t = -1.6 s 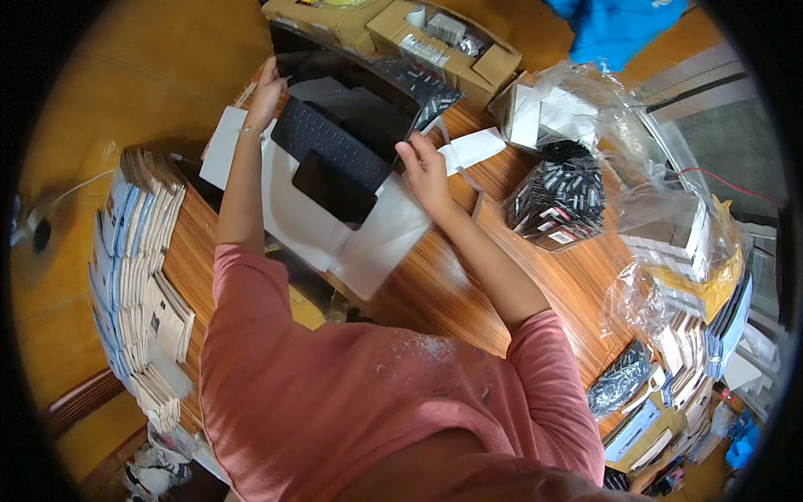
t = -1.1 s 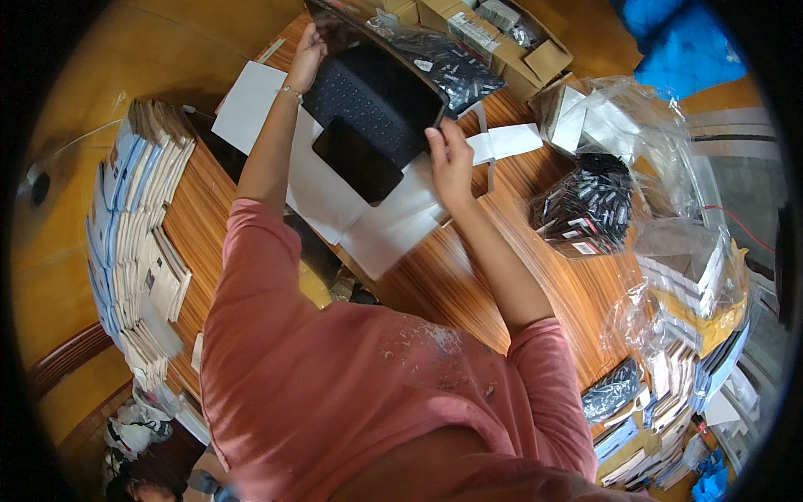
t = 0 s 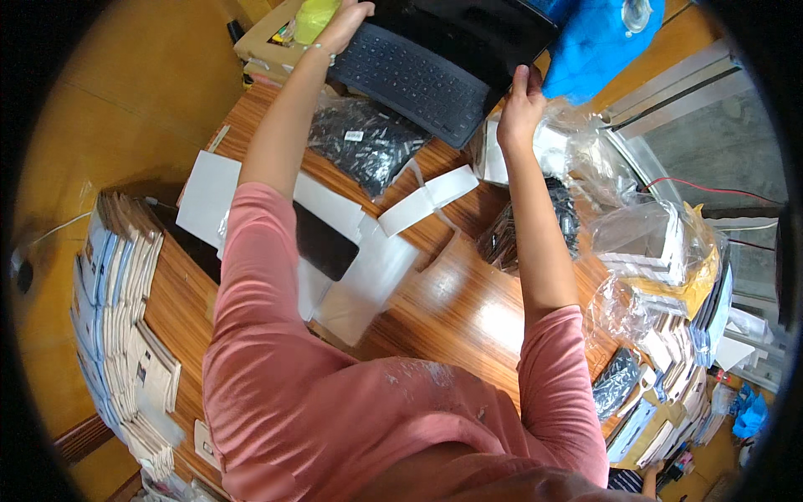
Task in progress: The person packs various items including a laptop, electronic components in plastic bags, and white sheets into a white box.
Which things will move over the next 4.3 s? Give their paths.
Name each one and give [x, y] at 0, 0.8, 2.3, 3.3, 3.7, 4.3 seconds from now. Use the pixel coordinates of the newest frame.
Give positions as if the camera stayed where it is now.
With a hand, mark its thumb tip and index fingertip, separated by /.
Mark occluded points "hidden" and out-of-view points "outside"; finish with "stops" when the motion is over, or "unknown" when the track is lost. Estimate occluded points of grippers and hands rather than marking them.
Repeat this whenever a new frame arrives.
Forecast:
black smartphone: [324, 243] [324, 243] [303, 237] [393, 81] [408, 82] [408, 82]
clear bag of black and silver clips: [361, 142] [361, 142] [361, 142] [358, 141] [363, 138] [202, 154]
left hand: [372, 9]/outside [385, 44]/[358, 9] [293, 218]/[278, 211] [336, 145]/[325, 140] [331, 123]/[322, 118] [171, 174]/[158, 178]
right hand: [522, 66]/[513, 61] [497, 53]/[495, 53] [313, 278]/[310, 224] [400, 109]/[410, 65] [434, 256]/[439, 238] [409, 160]/[415, 107]

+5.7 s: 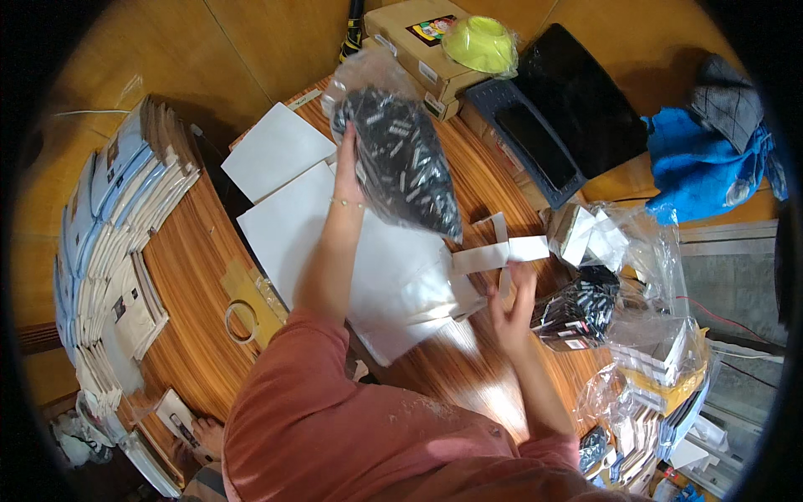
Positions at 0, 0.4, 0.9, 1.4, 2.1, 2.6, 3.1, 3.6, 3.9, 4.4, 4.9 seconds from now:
clear bag of black and silver clips: [395, 153] [380, 55] [412, 3] [424, 12] [447, 20] hidden hidden hidden hidden hidden hidden
thin stack of white sheets: [276, 151] [276, 151] [276, 151] [276, 151] [276, 151] [276, 151] [276, 151] [289, 150] [240, 134] [247, 123] [477, 273]
large stack of white sheets: [307, 238] [307, 238] [307, 238] [307, 238] [307, 238] [307, 238] [362, 245] [365, 290] stops
left hand: [350, 123]/[371, 114] [360, 27]/[354, 19] outside outside [422, 2]/outside [298, 181]/[279, 160] [317, 227]/[274, 218] [268, 163]/[258, 161] [220, 151]/[205, 146] [220, 145]/[201, 140] [431, 291]/[411, 256]
right hand: [496, 289]/[510, 263] [483, 341]/[492, 324] [485, 344]/[494, 327] [484, 345]/[493, 328] [488, 344]/[496, 327] [489, 340]/[495, 324] [487, 334]/[493, 319] [493, 337]/[500, 325] unknown

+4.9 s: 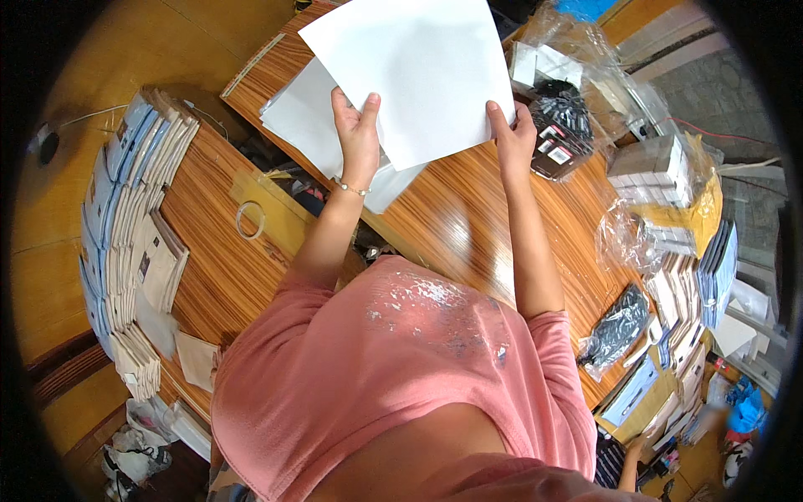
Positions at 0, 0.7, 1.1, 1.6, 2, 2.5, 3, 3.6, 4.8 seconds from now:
thin stack of white sheets: [412, 73] [329, 99] [334, 107] stops
clear bag of white cards: [548, 63] [548, 63] [548, 63] [570, 78] [594, 101] [495, 292] [504, 288] [490, 284] [502, 284]
left hand: [379, 95]/[359, 80] [308, 122]/[281, 114] [435, 66]/[401, 24] [612, 25]/[612, 29] unknown
right hand: [494, 107]/[502, 106] [443, 133]/[437, 127] [506, 225]/[504, 216] [516, 310]/[513, 299] [527, 351]/[523, 340] [555, 255]/[554, 231] [534, 327]/[541, 328] [491, 307]/[503, 292] [499, 334]/[489, 296]

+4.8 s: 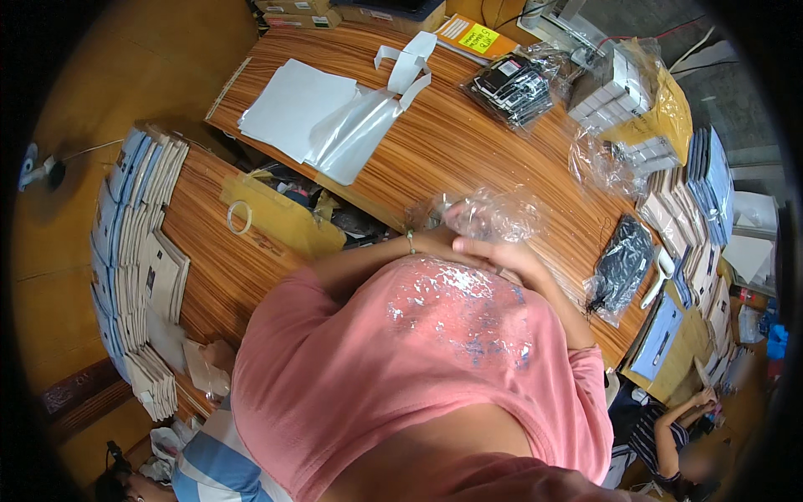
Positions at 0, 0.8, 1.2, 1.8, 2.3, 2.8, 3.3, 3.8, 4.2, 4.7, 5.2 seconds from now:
clear bag of white cards: [477, 223] [468, 230] [471, 233] [476, 229] [477, 227] [475, 228] [497, 259] [491, 248] [495, 247] [476, 247] [473, 257]
left hand: [480, 266]/[496, 241] [483, 249]/[493, 228] [481, 235]/[489, 217] [482, 242]/[487, 236] [474, 235]/[488, 236] [491, 250]/[490, 240] [508, 265]/[518, 246] [488, 240]/[506, 230] [506, 221]/[512, 231] [485, 266]/[480, 238] [483, 260]/[474, 245]
right hand: [469, 255]/[454, 222] [456, 100]/[458, 95] [519, 189]/[517, 190] [494, 250]/[497, 240] [510, 247]/[506, 252] [517, 261]/[511, 235] [475, 267]/[503, 215] [482, 253]/[473, 234] [488, 255]/[479, 240] [481, 257]/[478, 239] [485, 241]/[494, 236]

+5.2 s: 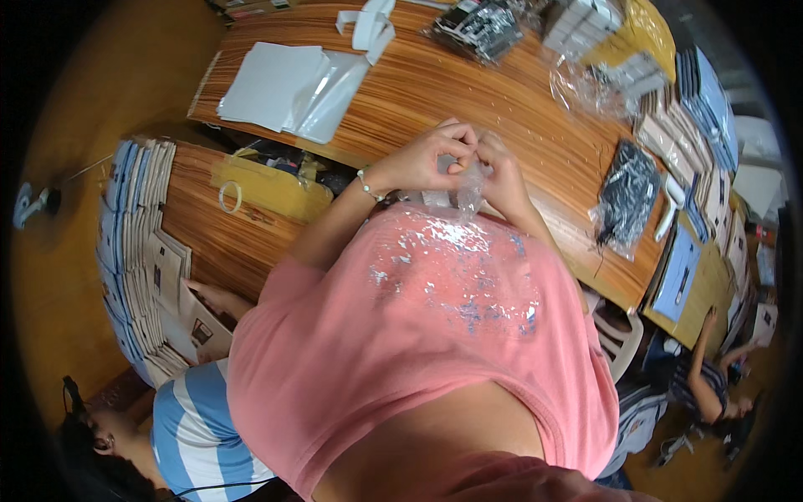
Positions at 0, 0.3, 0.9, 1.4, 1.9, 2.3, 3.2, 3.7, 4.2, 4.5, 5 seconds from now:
clear bag of white cards: [454, 186] [451, 178] [449, 181] [465, 160] [456, 162] [454, 168] [458, 168] [459, 159] [451, 150] [455, 141] [540, 181]
left hand: [462, 184]/[450, 170] [453, 182]/[449, 173] [460, 165]/[447, 153] [490, 109]/[508, 81] [445, 117]/[450, 108] [411, 113]/[419, 108] [386, 66]/[386, 67] [403, 31]/outside [450, 173]/[473, 120] [471, 189]/[481, 157] [522, 178]/[541, 131]
right hand: [464, 168]/[472, 161] [469, 161]/[474, 159] [474, 177]/[464, 157] [525, 156]/[527, 130] [516, 139]/[515, 135] [521, 151]/[516, 138] [515, 167]/[510, 159] [494, 198]/[516, 138] [453, 147]/[454, 121] [438, 149]/[437, 117] [558, 145]/[554, 141]

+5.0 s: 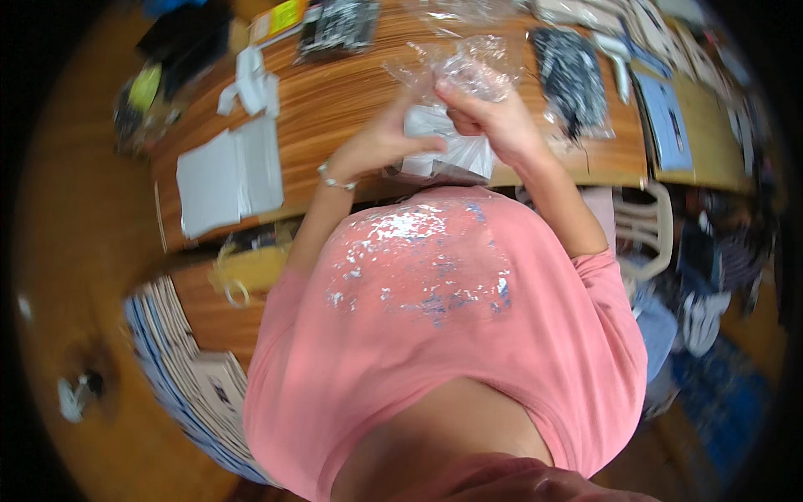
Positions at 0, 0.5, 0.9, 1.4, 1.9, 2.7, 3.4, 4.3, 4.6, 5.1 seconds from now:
clear bag of white cards: [449, 132] [629, 242] [572, 239] [518, 202] [511, 199] hidden hidden hidden hidden hidden
left hand: [443, 136]/[432, 80] [497, 119]/[504, 93] [534, 186]/[546, 184] [503, 178]/[519, 185] [498, 174]/[512, 185] [490, 178]/[504, 187] [492, 178]/[506, 186] [538, 195]/[542, 194] [505, 170]/[508, 169] [556, 118]/[556, 113]
right hand: [440, 87]/[437, 85] [647, 224]/[645, 215] [581, 220]/[574, 221] [522, 188]/[515, 189] [515, 179]/[509, 179] [515, 118]/[512, 116] [514, 121]/[514, 119] [592, 138]/[592, 136] [563, 134]/[577, 137] [583, 116]/[582, 116]

